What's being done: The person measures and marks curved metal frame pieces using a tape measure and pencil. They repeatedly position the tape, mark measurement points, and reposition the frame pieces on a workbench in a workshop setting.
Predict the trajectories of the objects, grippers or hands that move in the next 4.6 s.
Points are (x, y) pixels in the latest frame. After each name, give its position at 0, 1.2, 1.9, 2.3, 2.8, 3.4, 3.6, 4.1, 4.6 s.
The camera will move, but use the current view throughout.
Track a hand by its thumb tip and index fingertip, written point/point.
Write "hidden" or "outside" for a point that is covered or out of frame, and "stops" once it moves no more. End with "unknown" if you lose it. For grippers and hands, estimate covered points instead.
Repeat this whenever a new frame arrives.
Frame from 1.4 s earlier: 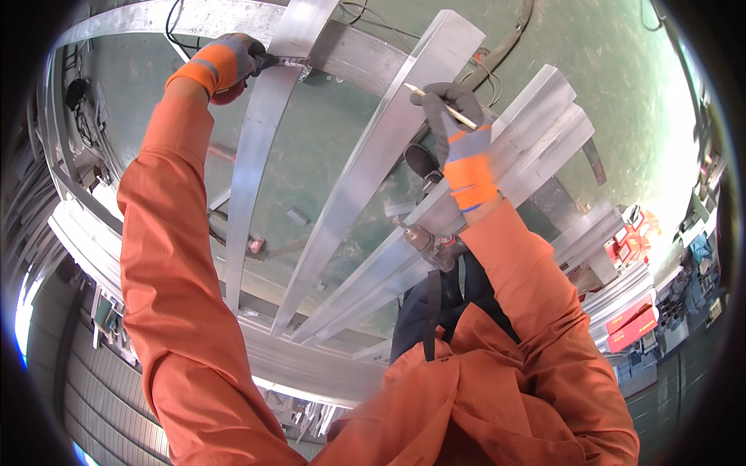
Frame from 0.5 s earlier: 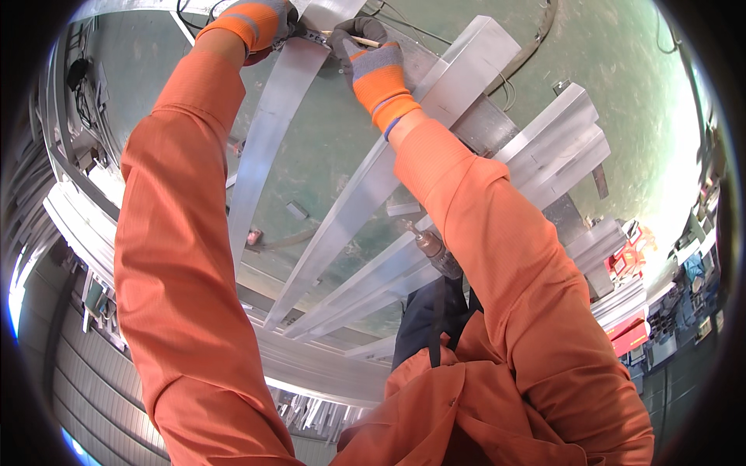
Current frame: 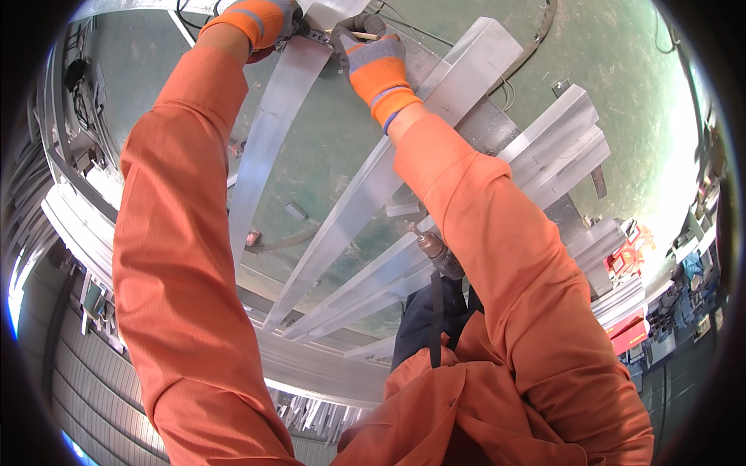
red tape measure: (263, 51) (267, 47) (346, 280) (378, 356) (407, 359) (432, 361) (433, 360) (417, 363) (422, 360)
left hand: (295, 29)/(287, 29) (300, 26)/(287, 23) (363, 260)/(353, 258) (380, 337)/(381, 343) (411, 360)/(412, 354) (429, 354)/(425, 349) (430, 353)/(434, 349) (411, 358)/(417, 354) (416, 356)/(421, 352)
right hand: (333, 35)/(338, 34) (342, 32)/(346, 26) (593, 294)/(594, 284) (579, 272)/(575, 259) (576, 243)/(574, 235) (557, 215)/(553, 203) (532, 255)/(530, 242) (440, 314)/(439, 300) (424, 287)/(433, 275)

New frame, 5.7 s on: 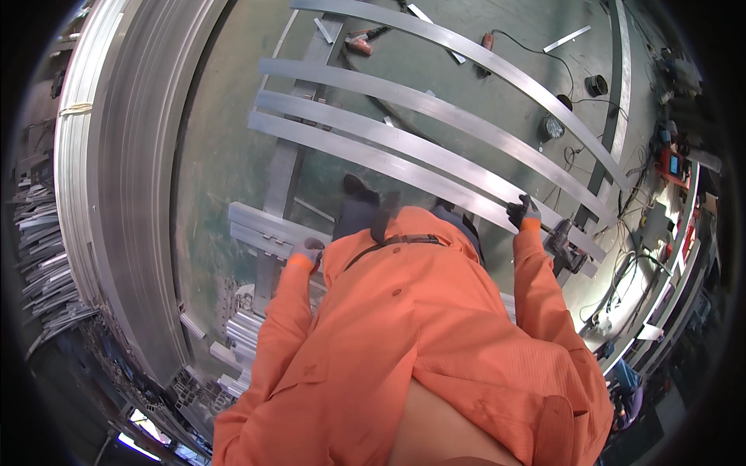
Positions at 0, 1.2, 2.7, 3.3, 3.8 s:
left hand: (318, 249)/(316, 245) (295, 158)/(293, 156) (294, 169)/(292, 165) (284, 192)/(286, 183) (334, 206)/(349, 181)
right hand: (523, 194)/(517, 195) (463, 192)/(461, 192) (422, 216)/(424, 216) (409, 190)/(409, 182) (340, 187)/(337, 154)

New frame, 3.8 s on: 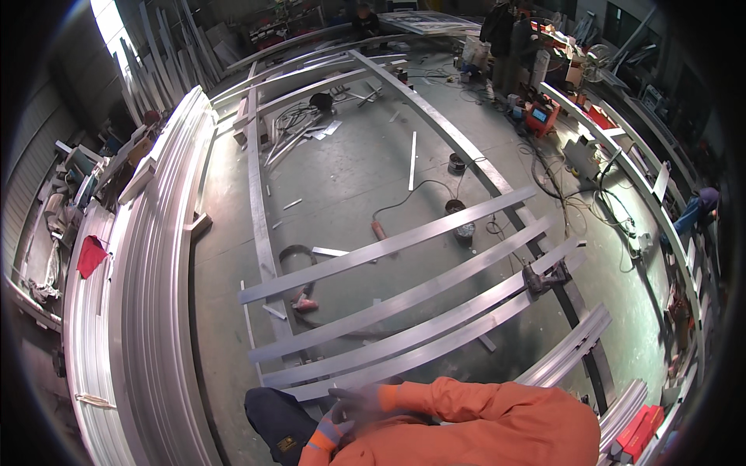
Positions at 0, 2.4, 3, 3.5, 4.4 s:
left hand: (356, 421)/(355, 402) (214, 426)/(218, 427) (184, 403)/(186, 403) (175, 356)/(176, 360) (182, 271)/(183, 275)
right hand: (354, 410)/(336, 393) (212, 399)/(216, 397) (229, 369)/(236, 366) (236, 352)/(243, 352) (199, 286)/(211, 281)

